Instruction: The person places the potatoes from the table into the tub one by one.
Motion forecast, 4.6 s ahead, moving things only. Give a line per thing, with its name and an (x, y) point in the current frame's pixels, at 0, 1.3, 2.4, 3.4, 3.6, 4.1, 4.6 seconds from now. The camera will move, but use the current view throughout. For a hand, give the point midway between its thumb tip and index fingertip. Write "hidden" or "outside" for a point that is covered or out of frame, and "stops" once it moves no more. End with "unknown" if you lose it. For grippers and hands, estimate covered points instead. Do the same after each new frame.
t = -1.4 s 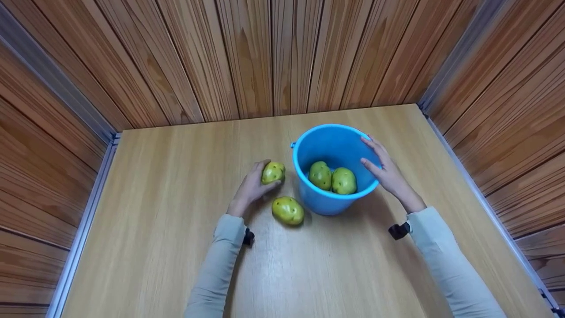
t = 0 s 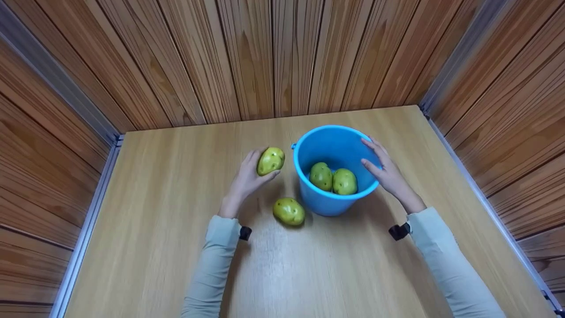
yellow-green potato: (270, 162) (276, 159) (279, 157) (284, 156) (286, 156) (291, 155) (296, 155)
left hand: (277, 159) (283, 156) (287, 153) (293, 153) (294, 154) (300, 154) (305, 153)

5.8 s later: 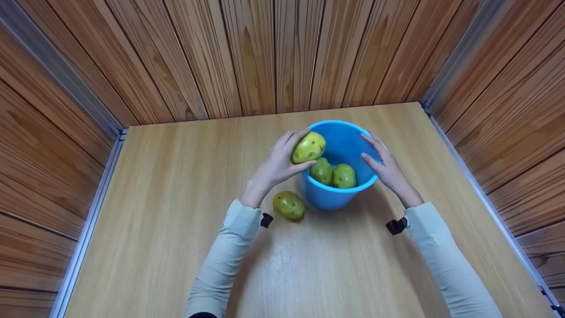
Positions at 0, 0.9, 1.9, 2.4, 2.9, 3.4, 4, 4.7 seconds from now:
yellow-green potato: (308, 148) (317, 149) (312, 172) stops
left hand: (316, 146) (326, 147) (308, 150) (300, 157) (295, 166) (295, 175) (295, 183) (300, 192)

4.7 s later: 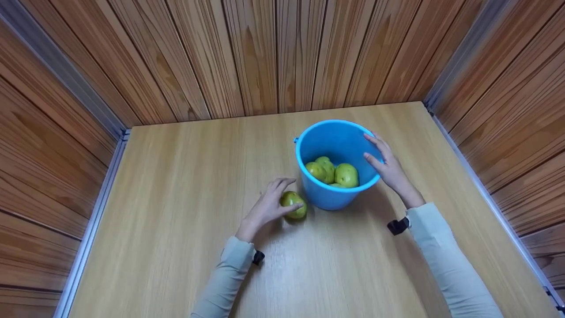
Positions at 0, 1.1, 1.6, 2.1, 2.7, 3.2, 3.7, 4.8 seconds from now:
yellow-green potato: (292, 205) (294, 205) (295, 206) (295, 206) (296, 206) (295, 204) (292, 200) (288, 192)
left hand: (302, 191) (306, 200) (307, 202) (308, 204) (307, 204) (306, 204) (303, 198) (299, 189)

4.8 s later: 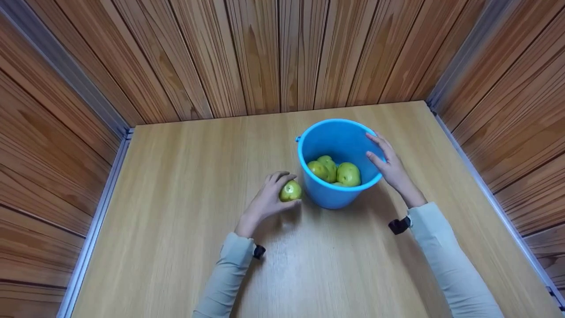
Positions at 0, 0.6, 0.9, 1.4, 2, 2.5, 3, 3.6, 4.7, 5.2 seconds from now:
yellow-green potato: (290, 191) (287, 188) (287, 186) (286, 182) (286, 178) (286, 174) (287, 171) (288, 168) (295, 161) (302, 158)

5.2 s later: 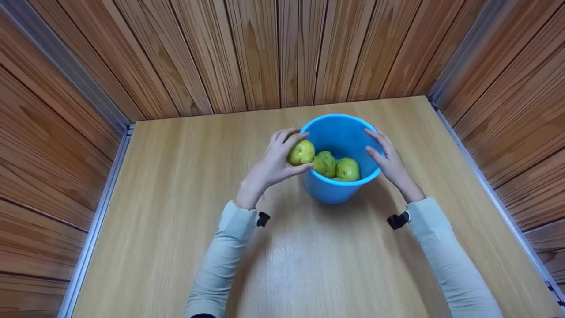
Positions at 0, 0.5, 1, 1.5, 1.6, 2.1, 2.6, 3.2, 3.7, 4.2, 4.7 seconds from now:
yellow-green potato: (301, 153) (311, 151) (318, 150) (323, 149) (324, 150) (332, 150) (336, 150) (343, 150) (338, 167) stops
left hand: (314, 150) (324, 149) (332, 149) (337, 147) (338, 147) (346, 148) (351, 149) (358, 148) (359, 145) (353, 145) (347, 144)

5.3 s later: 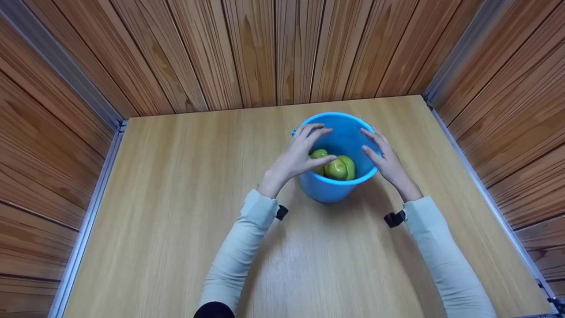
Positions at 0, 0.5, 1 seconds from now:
left hand: (337, 145) (328, 144) (318, 141)

